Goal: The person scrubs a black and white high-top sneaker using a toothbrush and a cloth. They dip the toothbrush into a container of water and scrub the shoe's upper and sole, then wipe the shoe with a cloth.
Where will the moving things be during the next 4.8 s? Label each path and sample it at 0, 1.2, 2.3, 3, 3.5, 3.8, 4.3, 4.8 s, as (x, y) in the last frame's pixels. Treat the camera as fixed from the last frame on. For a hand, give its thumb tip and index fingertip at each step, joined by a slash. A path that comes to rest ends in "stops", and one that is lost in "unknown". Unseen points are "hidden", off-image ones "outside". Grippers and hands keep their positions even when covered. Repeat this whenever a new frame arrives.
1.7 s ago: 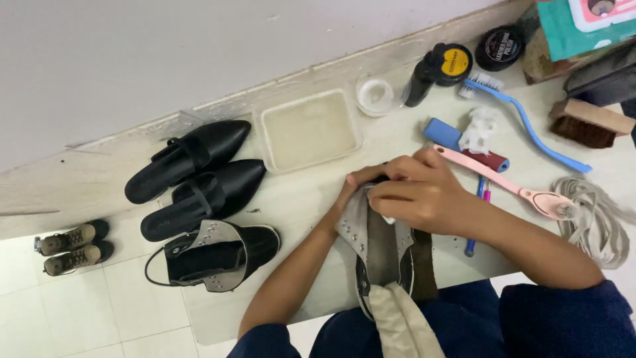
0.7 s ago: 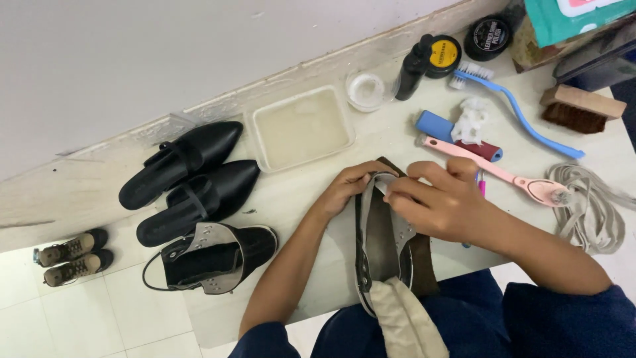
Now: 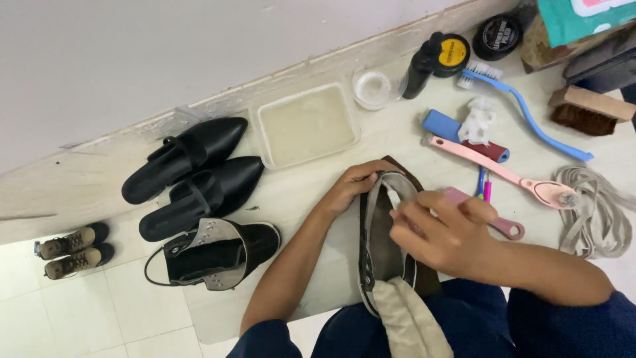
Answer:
black and white high-top sneaker: (388, 249) (399, 258) (431, 305) (414, 257) (358, 257) (353, 248) (348, 234) (347, 239)
white toothbrush: (396, 202) (516, 165) (518, 157) stops
blue toothbrush: (479, 194) (479, 194) (474, 204) (578, 215) (377, 125) (373, 133) (377, 210) (363, 219)
pink foot file: (484, 213) (484, 213) (484, 213) (467, 205) stops
left hand: (383, 172)/(403, 168) (351, 259)/(345, 237) (391, 300)/(362, 260) (402, 246)/(409, 187) (350, 276)/(364, 215) (355, 261)/(367, 191) (342, 251)/(355, 183) (342, 269)/(360, 221)
right hand: (413, 206)/(408, 225) (550, 185)/(522, 180) (493, 252)/(482, 239) (633, 240)/(613, 227) (378, 135)/(382, 129) (391, 144)/(389, 141) (392, 225)/(395, 225) (382, 232)/(377, 230)

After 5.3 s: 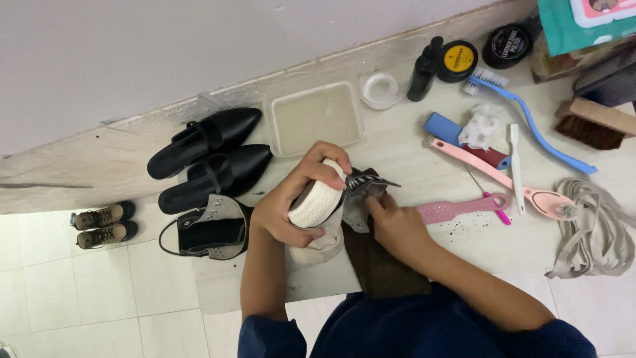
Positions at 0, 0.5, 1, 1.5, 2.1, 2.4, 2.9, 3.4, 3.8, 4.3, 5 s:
black and white high-top sneaker: (331, 207) (330, 201) (320, 197) (327, 211) (312, 191) (326, 201) (324, 199) (328, 204) stops
blue toothbrush: (368, 199) (371, 202) (376, 205) (387, 83) (371, 193) (369, 193) (366, 193) (363, 192) hidden hidden (372, 207)
left hand: (331, 236)/(344, 189) (330, 235)/(335, 191) (318, 230)/(318, 182) (324, 241)/(335, 192) (308, 219)/(303, 164) (331, 226)/(335, 178) (322, 234)/(321, 188) (325, 257)/(319, 203) (325, 255)/(328, 210) (325, 252)/(331, 211) (312, 251)/(324, 213)
right hand: (379, 213)/(371, 205) (377, 211)/(370, 202) (399, 222)/(390, 218) (402, 100)/(397, 94) (387, 208)/(385, 208) (380, 197)/(376, 197) (375, 206)/(373, 205) (382, 204)/(372, 197) (379, 199)/(375, 196) (385, 194)/(380, 192) (394, 227)/(384, 217)

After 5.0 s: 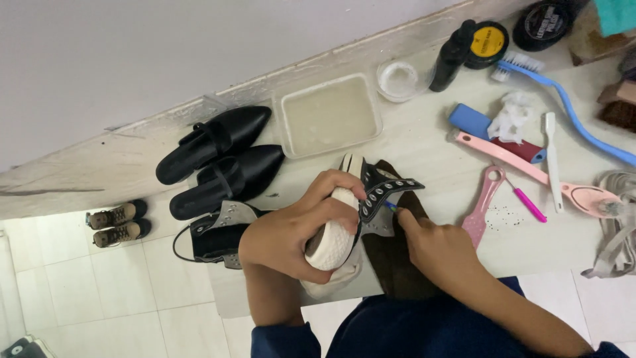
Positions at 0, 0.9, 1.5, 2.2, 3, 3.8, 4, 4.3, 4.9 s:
black and white high-top sneaker: (353, 221) (354, 223) (354, 219) (362, 218) (352, 211) (353, 204) (352, 201) (350, 198) (347, 223)
blue toothbrush: (394, 208) (398, 215) hidden hidden (378, 195) (402, 182) (404, 175) (395, 165) (430, 185)
left hand: (338, 269)/(352, 232) (338, 266)/(352, 228) (335, 267)/(349, 233) (340, 280)/(357, 247) (347, 233)/(349, 187) (351, 224)/(352, 159) (351, 219)/(352, 148) (349, 216)/(346, 127) (323, 222)/(322, 138)
right hand: (417, 229)/(407, 219) (414, 232)/(399, 211) (397, 233)/(390, 223) (385, 232)/(381, 209) (405, 222)/(384, 196) (420, 194)/(396, 180) (421, 189)/(398, 176) (410, 172)/(390, 169) (449, 217)/(440, 191)

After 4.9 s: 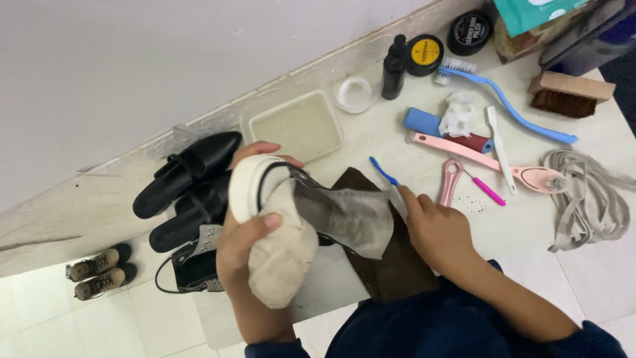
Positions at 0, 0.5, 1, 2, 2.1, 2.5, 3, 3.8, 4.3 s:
black and white high-top sneaker: (303, 219) (308, 240) (305, 241) (325, 231) (323, 236) (317, 237) (312, 230) (314, 233) (315, 236)
white toothbrush: (501, 149) (493, 142) (435, 120) (393, 234) (375, 239) (363, 236) (350, 228) (352, 219) (361, 211)
left hand: (278, 219)/(272, 147) (295, 231)/(280, 162) (305, 269)/(298, 202) (330, 277)/(315, 199) (326, 286)/(317, 208) (316, 282)/(313, 207) (310, 273)/(301, 200) (313, 279)/(309, 205) (315, 282)/(312, 208)
right hand: (416, 211)/(403, 188) (517, 165)/(508, 161) (458, 125)/(450, 120) (392, 239)/(383, 234) (358, 233)/(361, 231) (358, 217)/(353, 226) (355, 209)/(343, 222) (369, 210)/(351, 219) (362, 210)/(360, 210)

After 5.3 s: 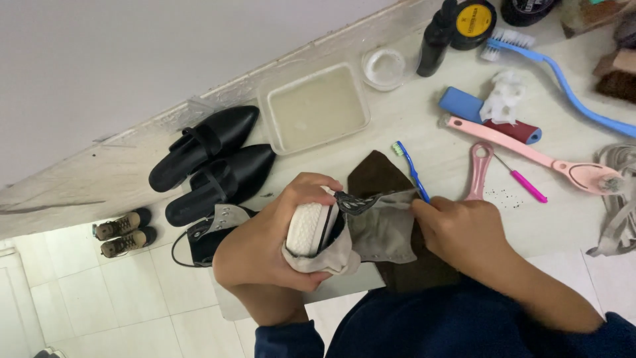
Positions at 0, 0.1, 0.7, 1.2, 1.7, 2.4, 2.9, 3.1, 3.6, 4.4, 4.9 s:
black and white high-top sneaker: (338, 229) (337, 228) (332, 228) (330, 228) (335, 232) (326, 222) (331, 226) (330, 230) (332, 232) (343, 222) (369, 244)
white toothbrush: (405, 205) (389, 203) (395, 210) (395, 211) (392, 210) (367, 217) (370, 213) (369, 212) (375, 207) (470, 209) (358, 113)
left hand: (332, 277)/(335, 201) (331, 274)/(333, 198) (324, 276)/(331, 202) (323, 276)/(330, 199) (325, 276)/(334, 202) (321, 268)/(327, 190) (328, 273)/(333, 194) (328, 274)/(334, 200) (331, 278)/(336, 204) (333, 251)/(304, 141) (385, 211)/(354, 145)
right hand: (427, 208)/(432, 220) (415, 216)/(406, 208) (407, 213)/(421, 224) (414, 215)/(418, 228) (418, 211)/(420, 225) (381, 211)/(388, 236) (392, 205)/(387, 221) (382, 205)/(391, 232) (393, 199)/(397, 226) (512, 202)/(504, 211) (371, 116)/(363, 114)

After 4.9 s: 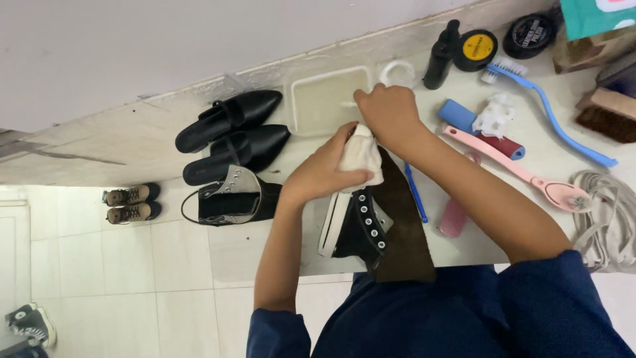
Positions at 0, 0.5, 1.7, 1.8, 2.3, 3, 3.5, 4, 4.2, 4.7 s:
black and white high-top sneaker: (356, 209) (358, 189) (392, 189) (391, 194) (405, 203) (415, 192) (422, 182) (409, 204) (410, 200) (413, 196)
white toothbrush: (366, 105) (367, 99) (360, 220) (359, 224) (371, 212) (388, 194) (388, 199) hidden hidden hidden
left hand: (373, 177)/(357, 125) (381, 229)/(349, 185) (358, 211)/(386, 191) (357, 217)/(385, 196) (372, 195)/(396, 195) (391, 161)/(401, 158) (382, 156)/(385, 163) (381, 170)/(395, 168) (381, 167)/(393, 168) (383, 158)/(384, 171)
right hand: (377, 110)/(370, 107) (389, 109)/(373, 101) (373, 237)/(361, 226) (371, 232)/(369, 234) (383, 234)/(378, 230) (402, 210)/(385, 200) (397, 217)/(385, 208) (399, 226)/(396, 232) (399, 226)/(391, 221) (412, 235)/(387, 206)

